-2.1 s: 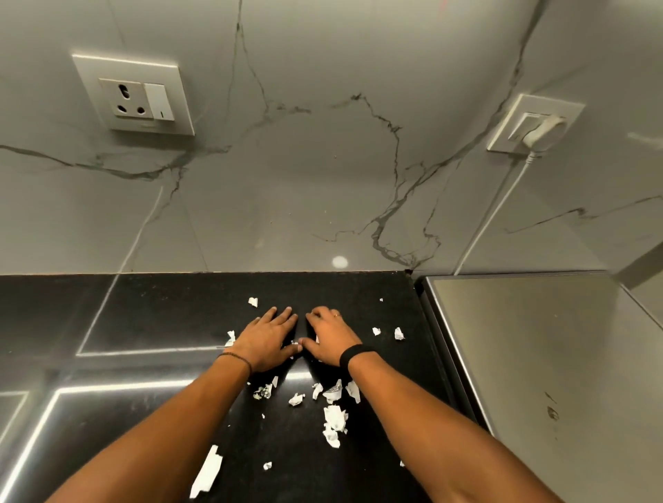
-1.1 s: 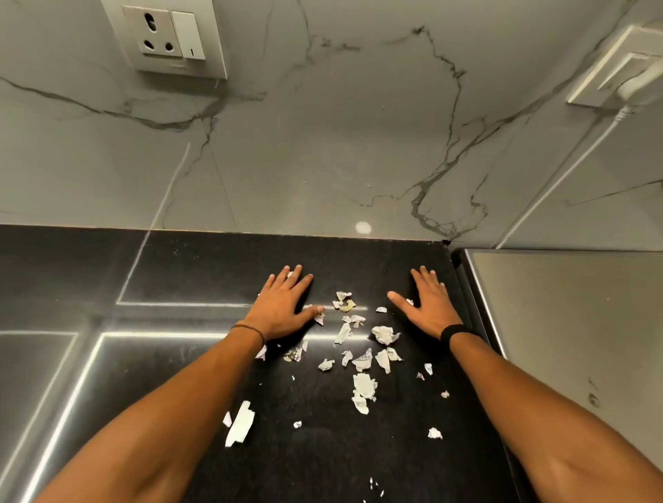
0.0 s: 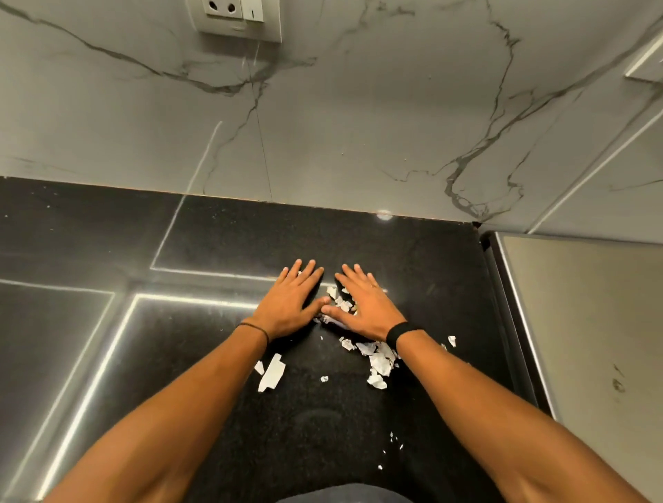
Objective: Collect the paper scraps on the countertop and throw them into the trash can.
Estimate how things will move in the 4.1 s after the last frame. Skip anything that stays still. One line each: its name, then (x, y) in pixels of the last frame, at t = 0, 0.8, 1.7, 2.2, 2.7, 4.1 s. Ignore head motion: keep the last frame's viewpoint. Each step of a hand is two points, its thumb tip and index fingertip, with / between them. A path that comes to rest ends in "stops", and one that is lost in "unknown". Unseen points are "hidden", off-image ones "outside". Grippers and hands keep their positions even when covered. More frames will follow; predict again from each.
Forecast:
white paper scraps: (347, 327) (358, 344) (371, 347) (348, 331) (364, 331) (361, 332)
left hand: (330, 299)/(320, 268) (308, 347)/(295, 312) (359, 317)/(359, 297) (340, 360)/(344, 300) (365, 373)/(360, 294) (347, 314)/(352, 307)
right hand: (325, 306)/(338, 272) (414, 345)/(435, 315) (342, 405)/(387, 361) (346, 349)/(370, 294) (357, 358)/(384, 302) (386, 308)/(382, 302)

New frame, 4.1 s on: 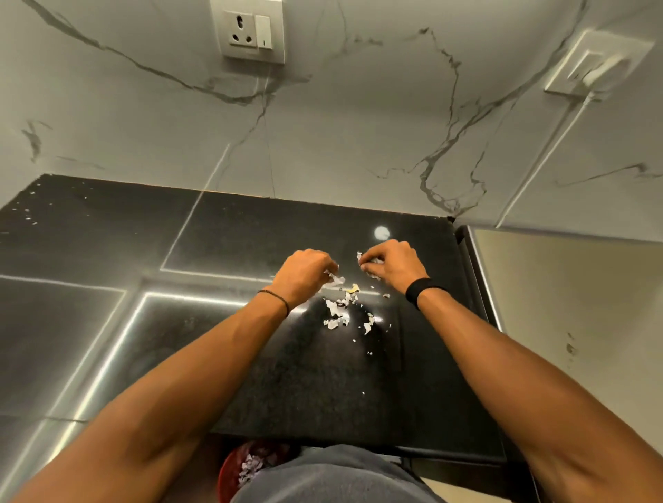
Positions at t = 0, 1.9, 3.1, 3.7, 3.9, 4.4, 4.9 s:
white paper scraps: (345, 290) outside (348, 316) (352, 306) (353, 320) (349, 314) (350, 333)
left hand: (333, 274)/(337, 269) outside/(217, 502) (319, 375)/(306, 335) (337, 324)/(346, 308) (316, 312)/(321, 302) (327, 308)/(331, 276) (322, 337)/(326, 309)
right hand: (365, 268)/(362, 264) (257, 479)/(255, 472) (361, 366)/(361, 341) (350, 279)/(335, 263) (336, 292)/(329, 278) (349, 295)/(345, 278) (349, 327)/(348, 309)

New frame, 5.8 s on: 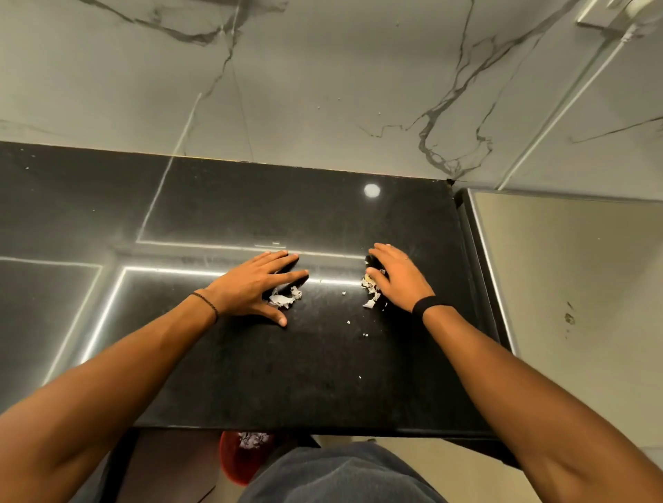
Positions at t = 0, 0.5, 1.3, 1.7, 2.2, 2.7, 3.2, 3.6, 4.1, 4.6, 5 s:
white paper scraps: (326, 294) (297, 293) (289, 307) (373, 321) (372, 332) (362, 333) (356, 336) (358, 337) outside (223, 471) (373, 348)
left hand: (288, 322)/(305, 268) (292, 326)/(341, 274) (296, 325)/(290, 278) (329, 331)/(336, 294) (318, 335)/(335, 308) (323, 341)/(337, 314) (303, 346)/(318, 329) (302, 351)/(311, 343) (210, 497)/(208, 481) (221, 470)/(224, 459) (208, 498)/(209, 477)
right hand: (371, 270)/(372, 253) (356, 308)/(360, 283) (330, 312)/(333, 290) (375, 320)/(377, 297) (375, 338)/(370, 317) (362, 338)/(363, 307) (368, 345)/(362, 339) (361, 335)/(360, 333) (232, 480)/(230, 475) (257, 446)/(258, 433) (244, 450)/(235, 449)

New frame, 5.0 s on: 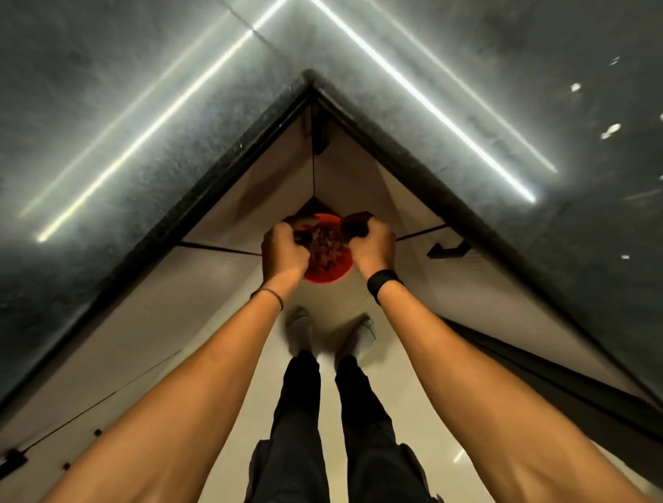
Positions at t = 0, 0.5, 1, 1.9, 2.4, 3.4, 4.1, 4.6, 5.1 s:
white paper scraps: (326, 249) (326, 249) (326, 249) (610, 189) (594, 184) (640, 172) outside outside outside
left hand: (300, 249)/(306, 234) (456, 250)/(459, 216) (654, 202)/outside outside outside outside (645, 162)/outside (610, 127)/outside (644, 143)/outside
right hand: (354, 237)/(344, 230) (507, 269)/(503, 231) outside outside outside outside (659, 209)/outside outside outside

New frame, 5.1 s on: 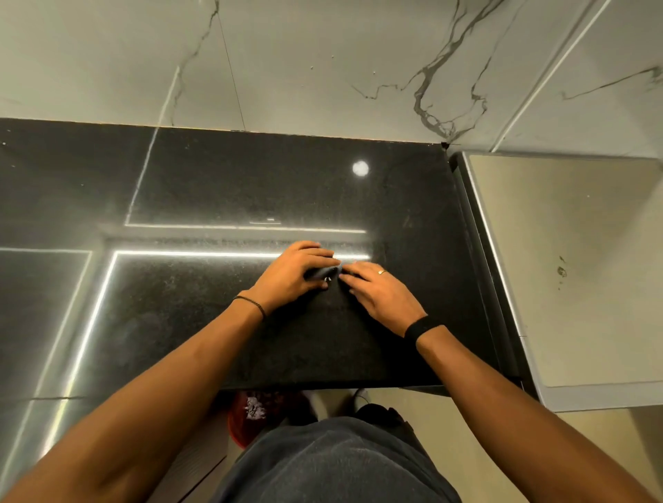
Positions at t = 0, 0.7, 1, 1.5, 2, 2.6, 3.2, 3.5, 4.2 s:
white paper scraps: (330, 278) (351, 284) (352, 282) (343, 282) hidden hidden (382, 278) (381, 290) (373, 283)
left hand: (326, 285)/(338, 260) (327, 293)/(340, 284) (334, 285)/(342, 272) (332, 299)/(339, 285) (323, 291)/(325, 281) (323, 300)/(322, 297) (322, 278)/(324, 274) (318, 288)/(321, 282) (319, 289)/(325, 284)
right hand: (353, 290)/(343, 275) (365, 298)/(357, 287) (369, 279)/(367, 260) (358, 304)/(351, 286) (372, 303)/(360, 282) (394, 306)/(379, 295) (387, 270)/(380, 267) (387, 285)/(378, 285) (382, 299)/(371, 289)

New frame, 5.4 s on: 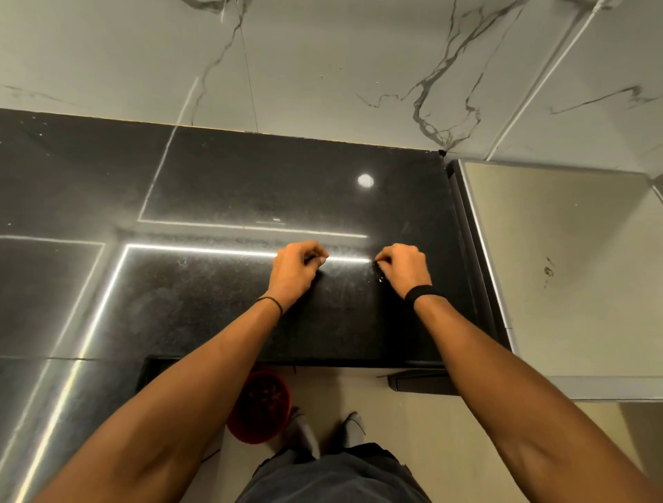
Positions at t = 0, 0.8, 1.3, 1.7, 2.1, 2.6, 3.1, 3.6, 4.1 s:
white paper scraps: (376, 264) (378, 262) (397, 270) (389, 274) (381, 278) (370, 282) (346, 267) (359, 266) (367, 266)
left hand: (321, 259)/(325, 259) (363, 258)/(370, 257) (379, 258)/(382, 261) (384, 261)/(387, 262) (384, 262)/(385, 261) (358, 279)/(366, 280) (318, 276)/(316, 270) (356, 282)/(360, 275) (359, 289)/(364, 282)
right hand: (384, 261)/(378, 261) (389, 268)/(387, 270) (407, 271)/(405, 266) (398, 266)/(395, 268) (395, 274)/(391, 263) (384, 281)/(377, 278) (348, 267)/(347, 260) (368, 260)/(361, 259) (368, 261)/(367, 259)

